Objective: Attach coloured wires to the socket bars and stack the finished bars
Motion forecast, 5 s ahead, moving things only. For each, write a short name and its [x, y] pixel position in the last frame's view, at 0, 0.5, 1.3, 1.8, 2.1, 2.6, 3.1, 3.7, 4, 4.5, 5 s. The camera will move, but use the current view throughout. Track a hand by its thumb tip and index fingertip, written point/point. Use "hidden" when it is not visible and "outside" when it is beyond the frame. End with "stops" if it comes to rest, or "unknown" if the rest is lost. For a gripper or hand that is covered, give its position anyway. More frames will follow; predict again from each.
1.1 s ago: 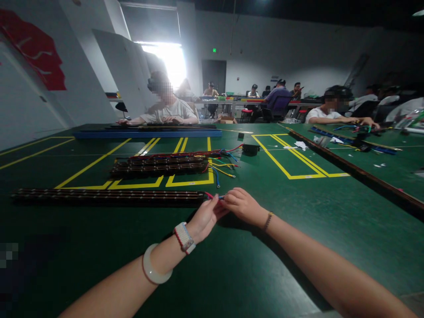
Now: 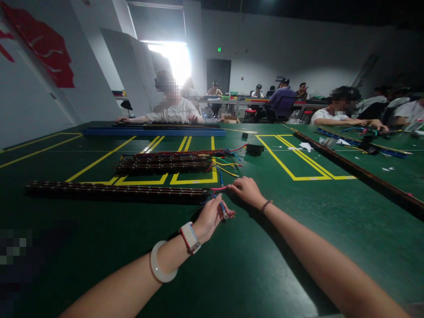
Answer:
left hand: [221, 195]/[226, 206] [223, 196]/[225, 205] [221, 191]/[227, 201] [224, 194]/[230, 199] [225, 195]/[231, 197] [225, 194]/[229, 200] [224, 195]/[229, 201] [224, 196]/[228, 200] [222, 196]/[223, 204] [224, 193]/[230, 204] [220, 192]/[228, 195]
right hand: [228, 187]/[235, 192] [228, 190]/[235, 196] [225, 210]/[225, 188] [230, 201]/[226, 202] [229, 205]/[224, 206] [226, 205]/[232, 204] [229, 192]/[235, 198] [228, 188]/[234, 194] [229, 190]/[233, 194] [230, 192]/[231, 190] [225, 211]/[226, 186]

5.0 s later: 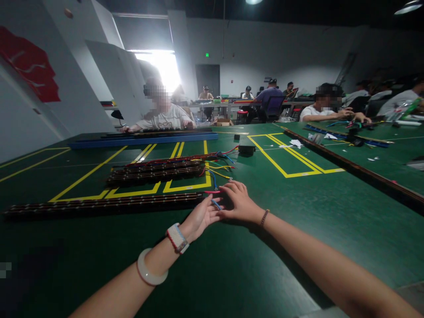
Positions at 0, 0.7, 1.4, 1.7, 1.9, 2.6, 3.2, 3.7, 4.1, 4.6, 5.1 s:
long black socket bar with red and blue wires: [106, 206] [107, 206] [105, 208] [105, 208] [105, 208] [106, 207] [107, 206] [105, 207] [103, 208] [104, 204] [158, 187]
left hand: [214, 196]/[222, 198] [218, 198]/[223, 203] [219, 200]/[221, 205] [219, 200]/[221, 205] [218, 197]/[223, 205] [216, 200]/[220, 210] [219, 200]/[220, 210] [239, 223]/[231, 232] [249, 247]/[243, 257] [250, 264]/[237, 258] [249, 253]/[237, 246]
right hand: [220, 215]/[219, 189] [222, 205]/[220, 207] [220, 216]/[224, 208] [221, 212]/[229, 212] [221, 208]/[231, 213] [222, 193]/[229, 197] [222, 194]/[230, 198] [223, 194]/[225, 191] [196, 209]/[201, 194] [189, 199]/[199, 192] [226, 178]/[231, 172]

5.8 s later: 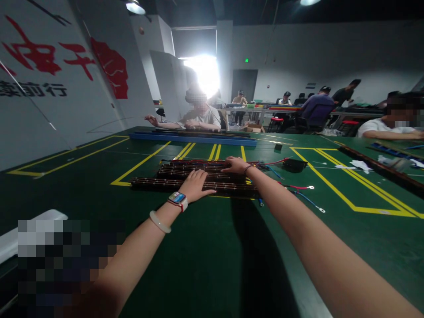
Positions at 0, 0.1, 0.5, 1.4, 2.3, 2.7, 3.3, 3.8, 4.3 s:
long black socket bar with red and blue wires: [195, 187] [194, 187] [195, 187] [328, 284] [370, 246] [383, 227] [408, 225] [414, 227] [422, 251]
short black socket bar with yellow, green and blue wires: [197, 178] [197, 178] [200, 177] [292, 233] [350, 224] [362, 208] [389, 207] [393, 208] [412, 217]
bunch of black wired socket bars: [204, 167] [204, 166] [207, 167] [309, 223] [391, 226] [394, 209] [419, 207] outside outside
left hand: [216, 192]/[209, 176] [215, 192]/[209, 175] [217, 192]/[212, 175] [303, 274]/[294, 225] [267, 219]/[272, 199] [256, 221]/[264, 207] [255, 224]/[264, 211] stops
right hand: [221, 172]/[224, 167] [220, 173]/[223, 168] [223, 174]/[225, 170] [311, 231]/[315, 226] [320, 236]/[295, 222] [338, 214]/[315, 203] [396, 206]/[409, 206] [402, 222]/outside [422, 224]/outside

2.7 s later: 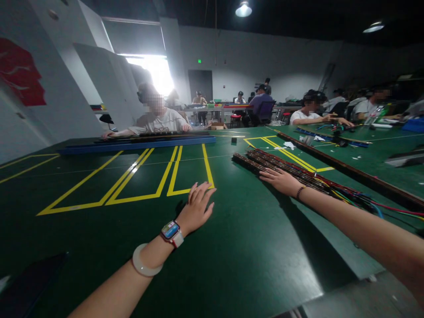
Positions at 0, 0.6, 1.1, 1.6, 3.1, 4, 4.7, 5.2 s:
long black socket bar with red and blue wires: [278, 179] [293, 175] [296, 176] [295, 186] stops
short black socket bar with yellow, green and blue wires: [282, 173] [298, 169] [300, 169] [307, 172] [185, 188] [137, 209] [142, 208] [137, 211]
bunch of black wired socket bars: [288, 168] [303, 163] [305, 162] [303, 165] stops
left hand: [212, 203]/[217, 190] [212, 206]/[218, 193] [211, 206]/[217, 194] [212, 207]/[217, 195] [225, 248]/[235, 246] [227, 226]/[219, 231] [217, 203]/[224, 210] [211, 203]/[215, 204]
right hand: [273, 182]/[259, 179] [303, 167]/[310, 166] [307, 177]/[318, 179] [314, 174]/[320, 176] [213, 191]/[216, 187] [211, 212]/[216, 205] [217, 207]/[217, 209] [211, 218]/[210, 213]

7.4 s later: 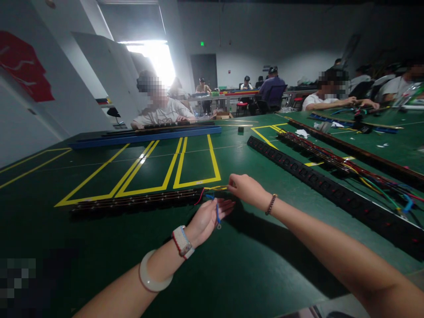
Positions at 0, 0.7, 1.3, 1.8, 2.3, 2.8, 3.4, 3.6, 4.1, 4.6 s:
left hand: [220, 199]/[226, 198] [217, 201]/[219, 194] [220, 200]/[226, 197] [219, 199]/[213, 211] [217, 203]/[212, 217] [200, 204]/[191, 213] [228, 203]/[215, 214] [227, 202]/[220, 212] [221, 191]/[226, 194] [219, 194]/[221, 198]
right hand: [229, 188]/[230, 187] [173, 194]/[175, 195] [225, 188]/[224, 185] [225, 190]/[225, 191] [226, 191]/[225, 191] [225, 192]/[225, 191] [221, 200]/[225, 194] [223, 203]/[224, 198] [225, 198]/[222, 196] [218, 201]/[220, 201]

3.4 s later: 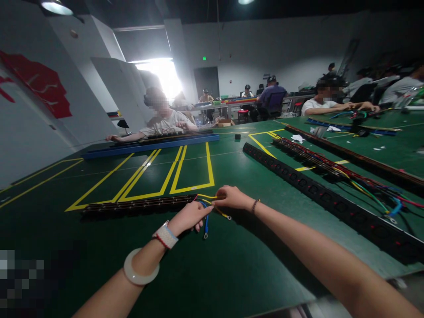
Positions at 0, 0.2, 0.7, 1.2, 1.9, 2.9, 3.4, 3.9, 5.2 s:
short black socket bar with yellow, green and blue wires: [140, 207] [140, 206] [137, 205] [136, 205] [135, 204] [138, 199] [136, 198] [134, 199] [142, 198]
left hand: [217, 207]/[206, 218] [217, 206]/[210, 216] [211, 195]/[216, 198] [210, 199]/[211, 202] [206, 195]/[205, 205] [205, 194]/[211, 193] [211, 201]/[213, 198] [209, 203]/[211, 196] [211, 203]/[206, 209]
right hand: [212, 204]/[217, 199] [215, 207]/[216, 203] [216, 202]/[213, 201] [207, 205]/[210, 205] [221, 189]/[225, 190] [213, 208]/[203, 207] [199, 186]/[194, 186] [177, 195]/[174, 191] [221, 193]/[219, 193]

